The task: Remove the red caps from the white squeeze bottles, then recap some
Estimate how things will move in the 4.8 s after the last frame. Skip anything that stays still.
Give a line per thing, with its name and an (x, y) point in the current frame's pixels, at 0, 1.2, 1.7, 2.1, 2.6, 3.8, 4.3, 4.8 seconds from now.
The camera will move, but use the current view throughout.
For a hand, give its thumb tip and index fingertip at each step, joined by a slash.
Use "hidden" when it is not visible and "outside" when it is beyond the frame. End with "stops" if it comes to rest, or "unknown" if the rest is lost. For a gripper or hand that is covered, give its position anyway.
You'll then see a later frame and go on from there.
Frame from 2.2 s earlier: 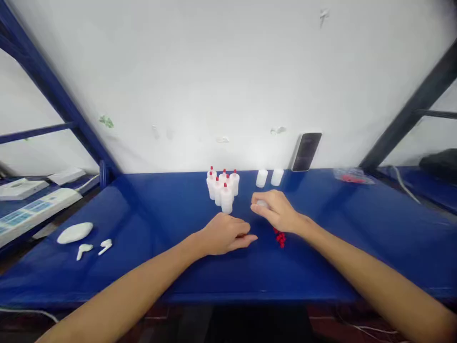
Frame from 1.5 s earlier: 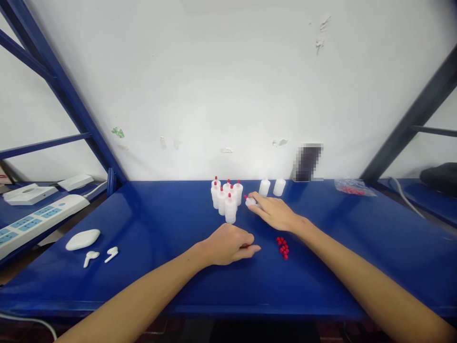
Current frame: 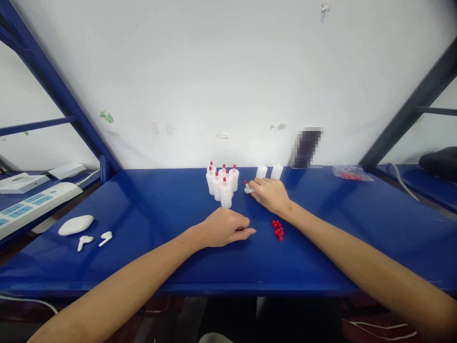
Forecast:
white nozzle cap with red tip: hidden hidden hidden (254, 181) (241, 181) (240, 187) stops
white nozzle cap with red tip: hidden hidden hidden hidden hidden hidden (258, 180) (247, 177)
left hand: (254, 234)/(236, 235) (251, 224)/(231, 224) (251, 220)/(233, 221) (257, 238)/(237, 235) (256, 238)/(236, 234) (249, 221)/(234, 219) (255, 236)/(234, 225) (254, 235)/(245, 228)
right hand: (252, 189)/(253, 189) (237, 232)/(249, 225) (249, 209)/(258, 216) (252, 186)/(247, 178) (238, 186)/(240, 181) (239, 219)/(221, 202) (257, 186)/(251, 175) (242, 181)/(243, 172)

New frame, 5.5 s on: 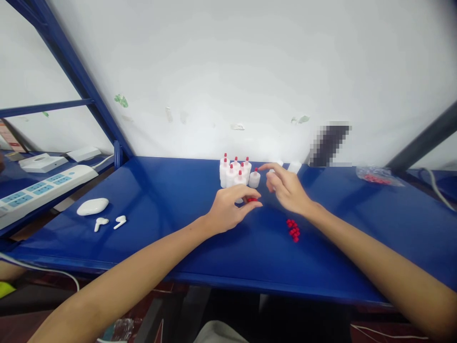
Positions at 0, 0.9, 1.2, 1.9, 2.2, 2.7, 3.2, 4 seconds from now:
white nozzle cap with red tip: hidden hidden (272, 178) (263, 162) (257, 168) stops
white nozzle cap with red tip: (271, 175) hidden hidden hidden hidden hidden (275, 187) (275, 199)
left hand: (263, 205)/(259, 199) (263, 207)/(260, 194) (269, 226)/(262, 223) (253, 225)/(251, 231) (260, 217)/(261, 222) (264, 221)/(246, 229) (257, 193)/(257, 194) (264, 195)/(258, 209)
right hand: (267, 174)/(258, 171) (269, 188)/(257, 184) (271, 183)/(267, 172) (263, 164)/(256, 162) (254, 172)/(255, 165) (250, 171)/(253, 164) (270, 163)/(274, 182) (272, 179)/(274, 187)

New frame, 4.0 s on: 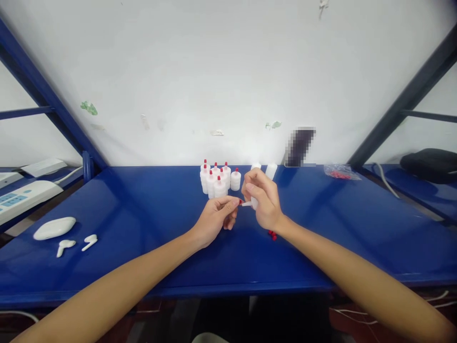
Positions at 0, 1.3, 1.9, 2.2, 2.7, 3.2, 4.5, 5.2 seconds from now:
white nozzle cap with red tip: (252, 203) (241, 162) (236, 171) stops
stack of white nozzle caps: (271, 171) (271, 171) (271, 171) (271, 171) (271, 171) (276, 177) (277, 178) (277, 185)
left hand: (242, 200)/(237, 214) (246, 213)/(251, 228) (243, 209)/(251, 230) (244, 209)/(249, 229) (260, 235)/(254, 223) (285, 235)/(259, 232) (284, 236)/(259, 228) (276, 233)/(265, 227)
right hand: (246, 184)/(249, 191) (240, 158)/(240, 158) (235, 169)/(235, 169) (254, 161)/(255, 154) (271, 164)/(273, 160) (273, 170)/(272, 171) (272, 170)/(271, 171) (260, 176)/(271, 181)

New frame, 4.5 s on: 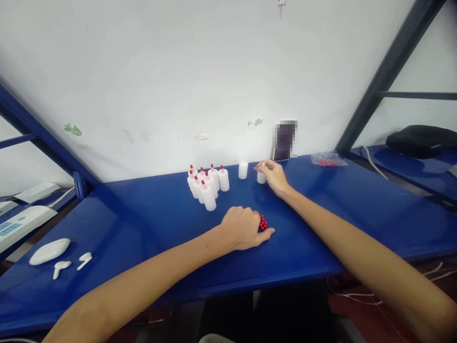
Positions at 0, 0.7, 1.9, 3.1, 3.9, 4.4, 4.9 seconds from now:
stack of white nozzle caps: (261, 175) (259, 182) (258, 185) (229, 217) hidden hidden hidden
white nozzle cap with red tip: hidden hidden hidden hidden (240, 184) (225, 195) (222, 198)
left hand: (273, 231)/(251, 226) (265, 229)/(255, 224) (256, 228)/(246, 229) (230, 221)/(224, 227) (240, 236)/(222, 243) (240, 238)/(225, 243) (228, 215)/(218, 227)
right hand: (258, 168)/(258, 168) (245, 175)/(257, 178) (252, 174)/(254, 182) (223, 222)/(239, 221) (239, 189)/(236, 184) (223, 200)/(228, 194) (227, 203)/(238, 208)

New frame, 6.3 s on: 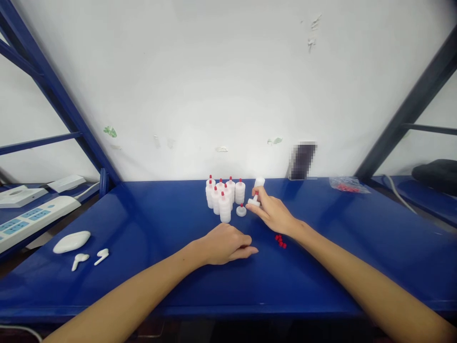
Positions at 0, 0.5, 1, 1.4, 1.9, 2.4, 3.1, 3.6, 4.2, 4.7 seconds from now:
white nozzle cap with red tip: (253, 201) (241, 204) (240, 203) (239, 209) stops
white nozzle cap with red tip: hidden hidden hidden hidden hidden hidden (260, 196) (258, 191) (257, 197) (247, 201)
left hand: (256, 253)/(237, 253) (256, 253)/(237, 253) (255, 251)/(237, 252) (254, 249)/(237, 251) (252, 234)/(236, 236) (250, 239)/(239, 236) (252, 255)/(238, 244) (246, 238)/(249, 240) (250, 242)/(252, 240) (254, 246)/(251, 243)
right hand: (248, 204)/(251, 198) (241, 214)/(240, 202) (245, 209)/(246, 207) (247, 213)/(243, 211) (240, 248)/(227, 209) (242, 245)/(224, 215) (260, 206)/(252, 198) (258, 196)/(252, 193) (253, 198)/(248, 197) (246, 198)/(244, 201)

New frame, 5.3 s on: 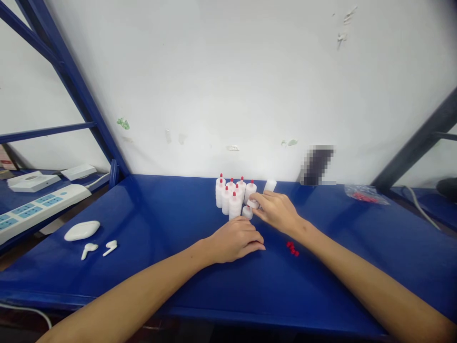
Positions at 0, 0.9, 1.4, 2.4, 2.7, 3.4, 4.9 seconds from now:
stack of white nozzle caps: hidden hidden hidden (274, 227) (273, 237) (275, 216) (278, 216)
left hand: (265, 248)/(263, 246) (267, 254)/(264, 251) (266, 254)/(264, 250) (268, 232)/(261, 227) (268, 229)/(256, 220) (270, 236)/(267, 238) (272, 243)/(274, 233)
right hand: (252, 205)/(252, 202) (244, 205)/(249, 201) (244, 205)/(248, 199) (263, 203)/(268, 218) (263, 217)/(261, 229) (269, 199)/(283, 216) (276, 199)/(277, 217)

